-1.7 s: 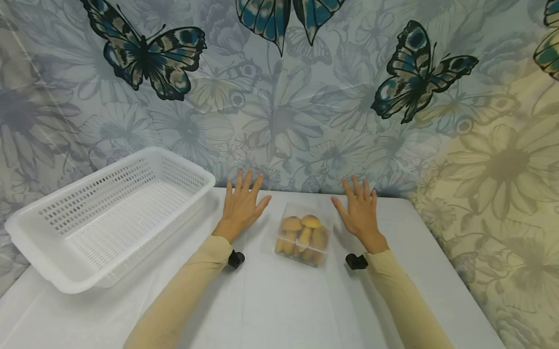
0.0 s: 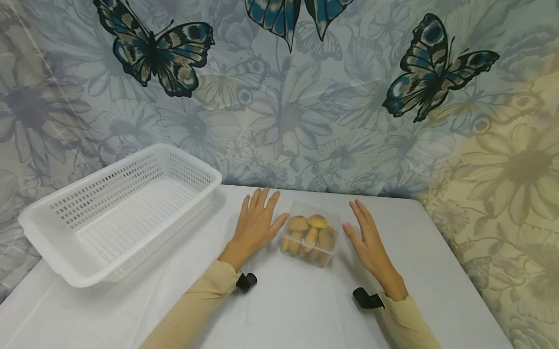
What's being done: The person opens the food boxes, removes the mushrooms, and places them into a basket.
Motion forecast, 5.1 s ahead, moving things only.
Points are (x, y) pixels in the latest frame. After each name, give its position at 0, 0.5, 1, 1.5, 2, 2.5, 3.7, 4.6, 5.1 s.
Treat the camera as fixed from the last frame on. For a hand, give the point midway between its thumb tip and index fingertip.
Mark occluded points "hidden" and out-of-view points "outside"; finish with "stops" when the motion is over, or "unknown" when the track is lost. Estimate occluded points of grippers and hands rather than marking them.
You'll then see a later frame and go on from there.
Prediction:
left hand: (290, 203) (295, 210) (306, 224) (313, 238) (312, 239) (312, 238) (315, 240) stops
right hand: (356, 213) (349, 225) (341, 234) (339, 235) (338, 236) (338, 236) stops

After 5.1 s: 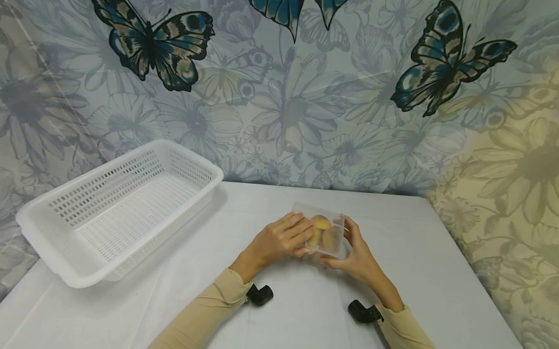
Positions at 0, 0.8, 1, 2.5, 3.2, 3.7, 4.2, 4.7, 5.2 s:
left hand: (321, 240) (320, 236) (318, 235) (311, 216) (311, 214) (319, 221) (327, 224) (332, 228) (332, 230)

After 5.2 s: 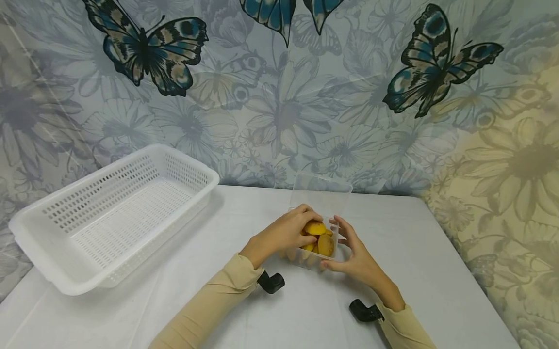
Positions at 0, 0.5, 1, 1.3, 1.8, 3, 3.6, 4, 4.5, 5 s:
yellow mushroom: (313, 235) (311, 234) (311, 234) (310, 230) (295, 222) (244, 211) (208, 208) (185, 207) (153, 207) (139, 219)
left hand: (327, 231) (328, 231) (324, 232) (320, 227) (303, 218) (251, 210) (214, 204) (190, 206) (157, 206) (148, 217)

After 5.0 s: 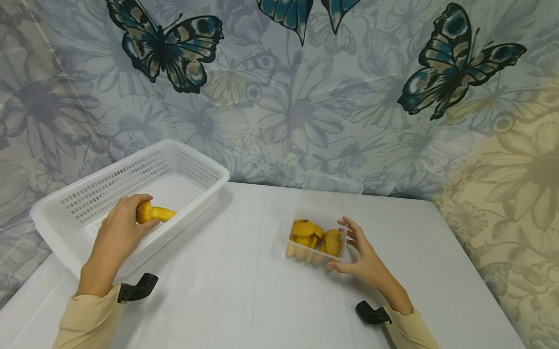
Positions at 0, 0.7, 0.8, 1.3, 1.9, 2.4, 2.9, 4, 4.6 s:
left hand: (161, 211) (162, 217) (164, 215) (171, 212) (204, 220) (234, 222) (266, 218) (311, 220) (322, 225)

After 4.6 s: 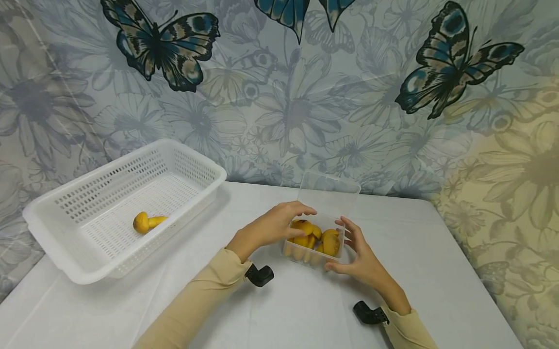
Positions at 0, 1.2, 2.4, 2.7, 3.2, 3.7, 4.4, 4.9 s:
yellow mushroom: (301, 232) (300, 226) (283, 207) (269, 199) (239, 189) (212, 184) (175, 179) (164, 187)
left hand: (319, 225) (318, 224) (296, 201) (281, 194) (249, 183) (217, 177) (180, 172) (169, 180)

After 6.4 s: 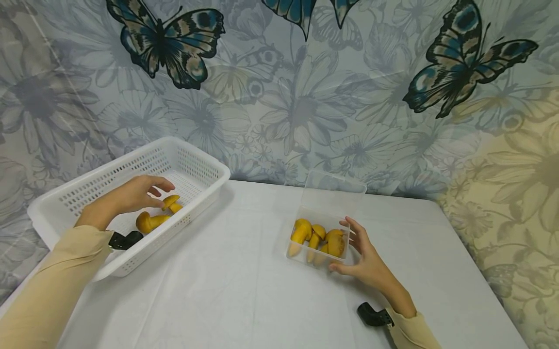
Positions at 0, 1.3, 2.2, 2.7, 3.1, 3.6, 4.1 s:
left hand: (175, 198) (231, 184) (272, 199) (292, 211) (312, 222) (330, 232) (343, 242)

